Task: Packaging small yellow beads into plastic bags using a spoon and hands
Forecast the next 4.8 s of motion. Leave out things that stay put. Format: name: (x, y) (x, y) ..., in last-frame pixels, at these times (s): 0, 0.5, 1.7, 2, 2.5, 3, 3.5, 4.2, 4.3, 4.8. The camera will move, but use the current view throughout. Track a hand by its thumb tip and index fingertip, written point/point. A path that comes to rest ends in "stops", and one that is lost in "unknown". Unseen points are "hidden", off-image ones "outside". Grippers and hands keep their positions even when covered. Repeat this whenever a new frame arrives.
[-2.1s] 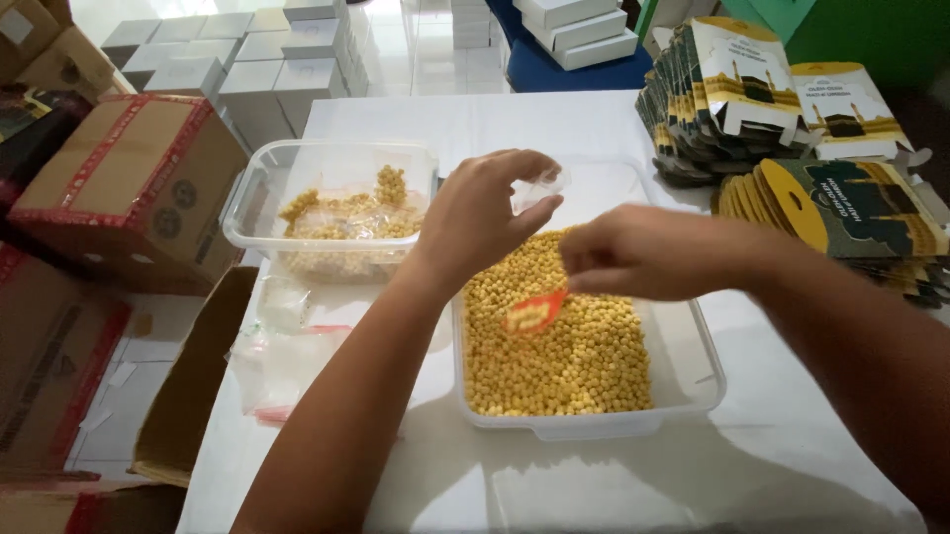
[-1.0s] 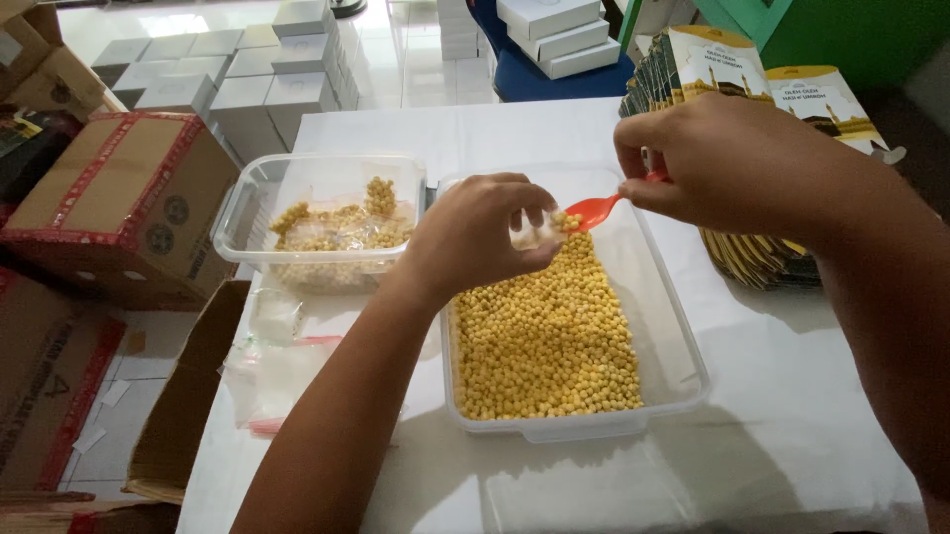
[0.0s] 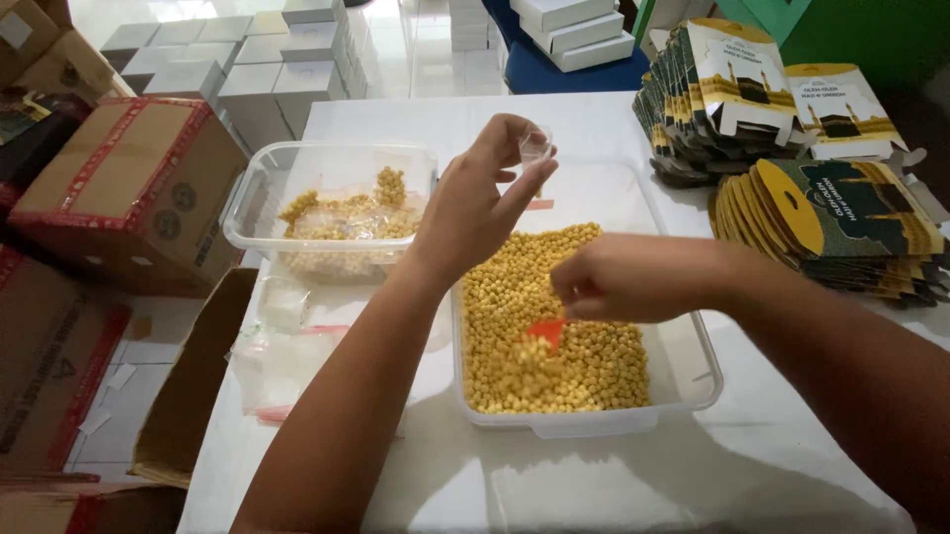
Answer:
red plastic spoon: (555, 326) (590, 285) (634, 184) (637, 183) (654, 170) (551, 364) (606, 279) (642, 186) (638, 182) (625, 161)
small clear zip bag: (531, 154) (536, 173) (543, 211) (545, 212) (541, 188) (531, 156) (533, 188) (539, 216) stops
left hand: (557, 168)/(540, 145) (567, 183)/(554, 162) (579, 227)/(566, 196) (578, 234)/(567, 198) (559, 194)/(548, 179) (555, 165)/(543, 146) (560, 197)/(549, 182) (564, 230)/(558, 199) (569, 229)/(562, 201) (568, 224)/(558, 197)
right hand: (565, 311)/(582, 318) (602, 279)/(625, 288) (657, 179)/(673, 184) (657, 177)/(684, 185) (674, 177)/(706, 184) (565, 348)/(578, 351) (619, 275)/(650, 282) (663, 182)/(692, 186) (658, 178)/(685, 185) (644, 155)/(686, 164)

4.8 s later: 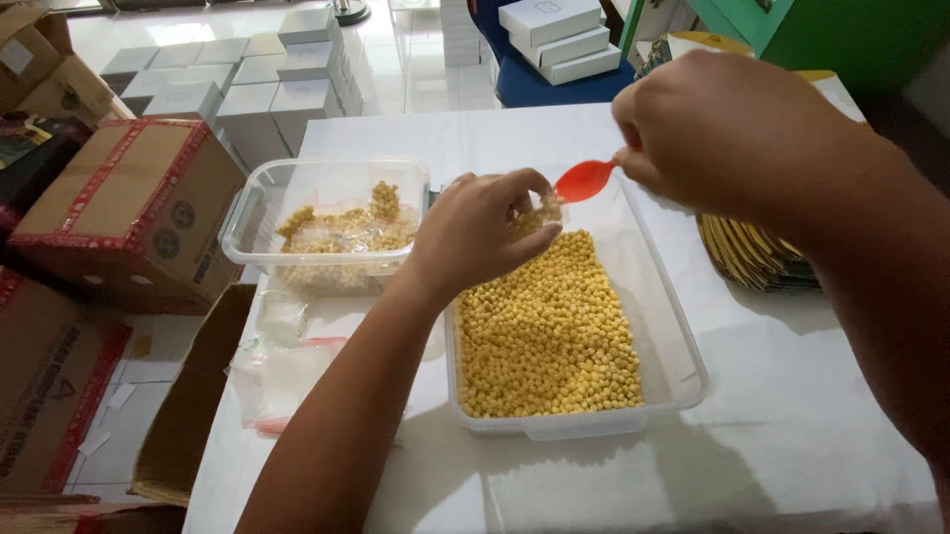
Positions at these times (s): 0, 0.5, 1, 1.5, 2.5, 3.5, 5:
red plastic spoon: (610, 166) (553, 337) (561, 331) stops
small clear zip bag: (534, 217) (534, 193) (536, 190) (541, 196) (544, 215) (337, 193) hidden
left hand: (559, 228)/(548, 202) (550, 201)/(539, 183) (548, 175)/(537, 159) (524, 164)/(528, 172) (539, 179)/(531, 188) (351, 181)/(339, 166) (375, 232)/(385, 224)
right hand: (629, 160)/(669, 168) (552, 316)/(572, 315) (555, 162)/(557, 164) (555, 161)/(554, 168) (541, 182)/(542, 190) (541, 173)/(564, 189) (531, 200)/(559, 206)

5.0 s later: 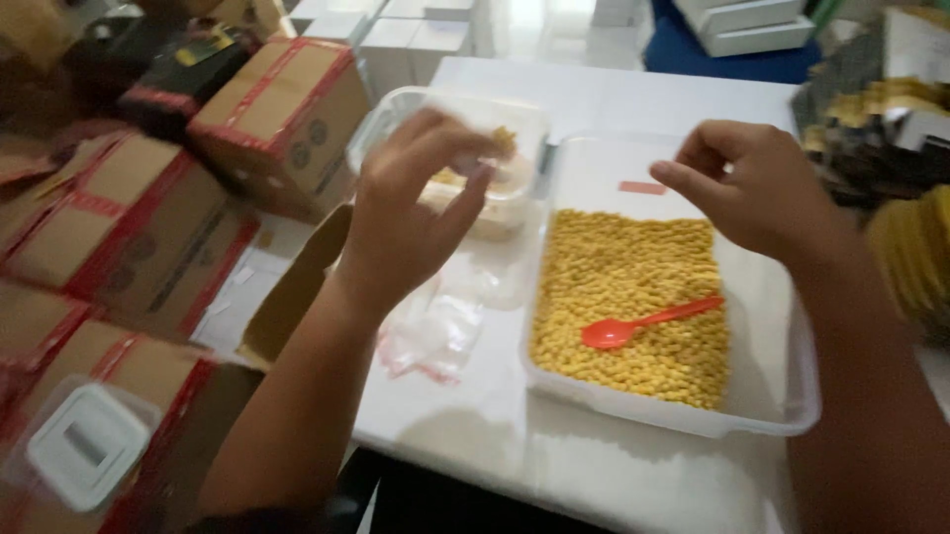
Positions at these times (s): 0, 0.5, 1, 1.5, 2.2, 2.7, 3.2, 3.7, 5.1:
small clear zip bag: (475, 163) (673, 173) (681, 165) (684, 181) (683, 168) (687, 165) (693, 159) (706, 154) (699, 166)
left hand: (491, 163)/(503, 157) (688, 159)/(739, 86) (686, 155)/(728, 81) (714, 153)/(668, 187) (692, 143)/(657, 169) (694, 148)/(681, 170) (694, 147)/(681, 157) (681, 198)/(750, 91) (697, 190)/(733, 142)
right hand: (656, 173)/(687, 186) (680, 166)/(695, 176) (697, 170)/(688, 185) (673, 159)/(676, 184) (682, 149)/(679, 167) (693, 157)/(697, 181) (695, 156)/(699, 176) (716, 151)/(714, 177) (706, 152)/(722, 182)

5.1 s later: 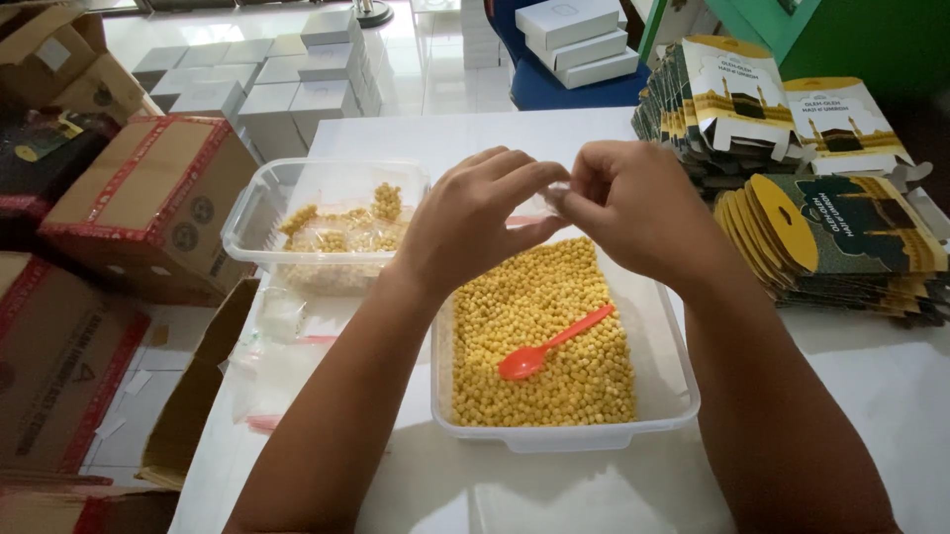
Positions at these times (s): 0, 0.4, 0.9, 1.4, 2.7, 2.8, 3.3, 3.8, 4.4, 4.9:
red plastic spoon: (552, 343) (552, 343) (540, 344) (538, 345) (614, 192) (614, 196) (606, 197) (529, 371) (580, 279) (620, 188)
small clear zip bag: (552, 199) (525, 175) (533, 181) (541, 192) (531, 219) (533, 224) (533, 231) (515, 175) (524, 197) (533, 214)
left hand: (558, 219)/(572, 175) (545, 201)/(535, 152) (545, 209)/(544, 154) (548, 220)/(549, 176) (558, 246)/(554, 211) (558, 249)/(553, 210) (555, 250)/(555, 214) (535, 160)/(525, 147) (552, 211)/(535, 191) (556, 239)/(545, 211)
right hand: (554, 186)/(575, 210) (565, 212)/(577, 222) (552, 341)/(553, 346) (544, 329)/(552, 338) (636, 186)/(643, 191) (636, 188)/(647, 196) (622, 184)/(645, 188) (555, 347)/(562, 359) (602, 269)/(600, 285) (641, 185)/(646, 183)

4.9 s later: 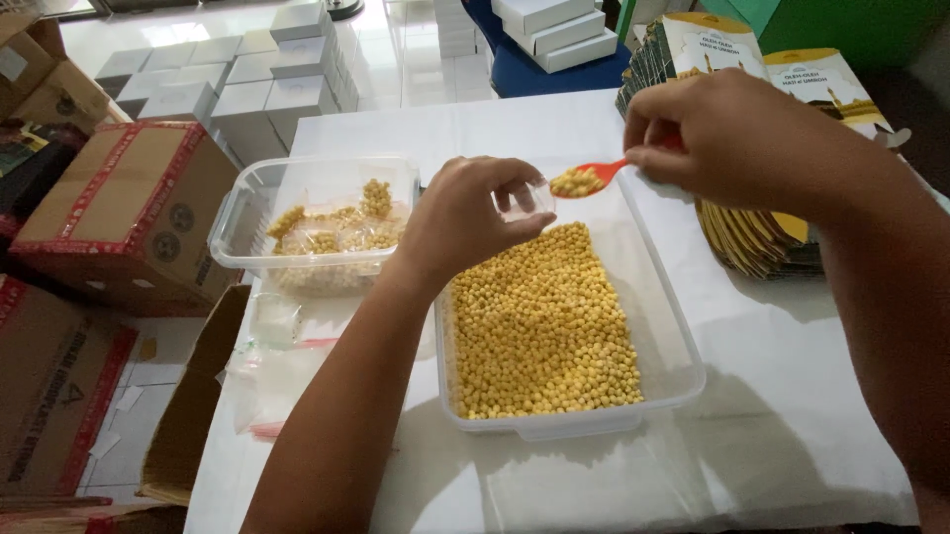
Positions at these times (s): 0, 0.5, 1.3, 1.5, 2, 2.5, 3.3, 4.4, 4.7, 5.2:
red plastic spoon: (616, 166) (621, 163) (604, 175) (630, 129) (567, 274) (544, 335) (592, 149) (544, 310) stops
small clear zip bag: (528, 199) (526, 203) (535, 213) (531, 200) (515, 187) (527, 187) (529, 200) (484, 272) (500, 269) (532, 263)
left hand: (552, 222)/(540, 195) (554, 223)/(543, 195) (561, 231)/(549, 208) (548, 207)/(545, 191) (526, 161)/(526, 154) (540, 174)/(540, 158) (554, 216)/(539, 200) (529, 172)/(513, 183) (524, 170)/(501, 185) (524, 153)/(505, 175)
right hand: (635, 163)/(639, 161) (642, 160)/(649, 168) (628, 164)/(650, 175) (684, 117)/(690, 142) (582, 258)/(594, 271) (551, 320)/(558, 326) (613, 141)/(626, 152) (504, 240)/(512, 239) (481, 252)/(494, 247) (535, 247)/(534, 243)

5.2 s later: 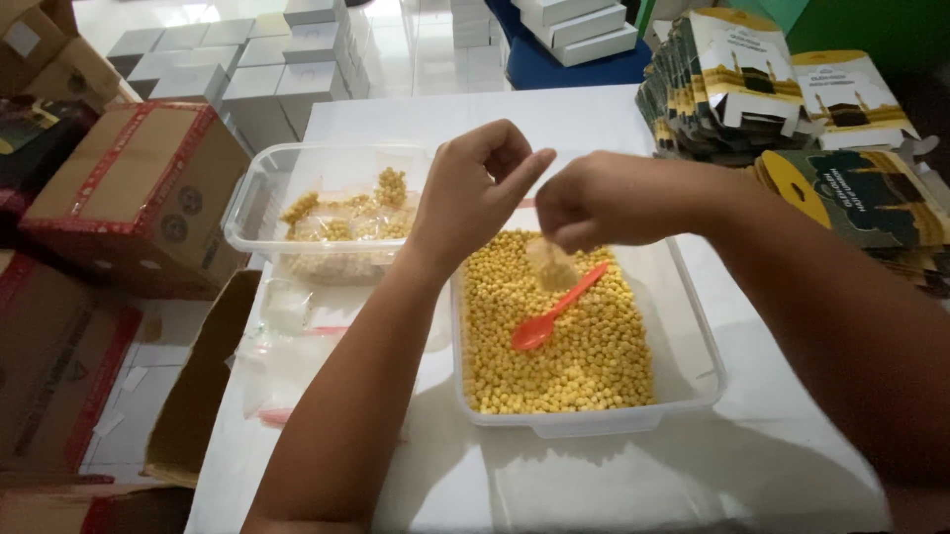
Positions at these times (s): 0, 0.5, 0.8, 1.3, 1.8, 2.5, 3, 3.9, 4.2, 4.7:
small clear zip bag: (549, 261) (555, 224) (554, 215) (558, 207) (567, 193) (568, 209) (518, 185) (362, 219) stops
left hand: (551, 148)/(529, 170) (560, 201)/(556, 194) (564, 191)/(561, 186) (560, 183)/(563, 182) (556, 167)/(558, 172) (572, 175)/(564, 193) (534, 197)/(524, 131) (382, 407)/(378, 379) (367, 432)/(364, 424) (280, 363)/(282, 355)
right hand: (554, 245)/(552, 241) (592, 195)/(575, 197) (581, 191)/(577, 190) (582, 174)/(589, 180) (585, 165)/(589, 173) (570, 179)/(571, 189) (570, 154)/(576, 157) (554, 185)/(568, 192) (552, 189)/(567, 195) (550, 196)/(562, 200)

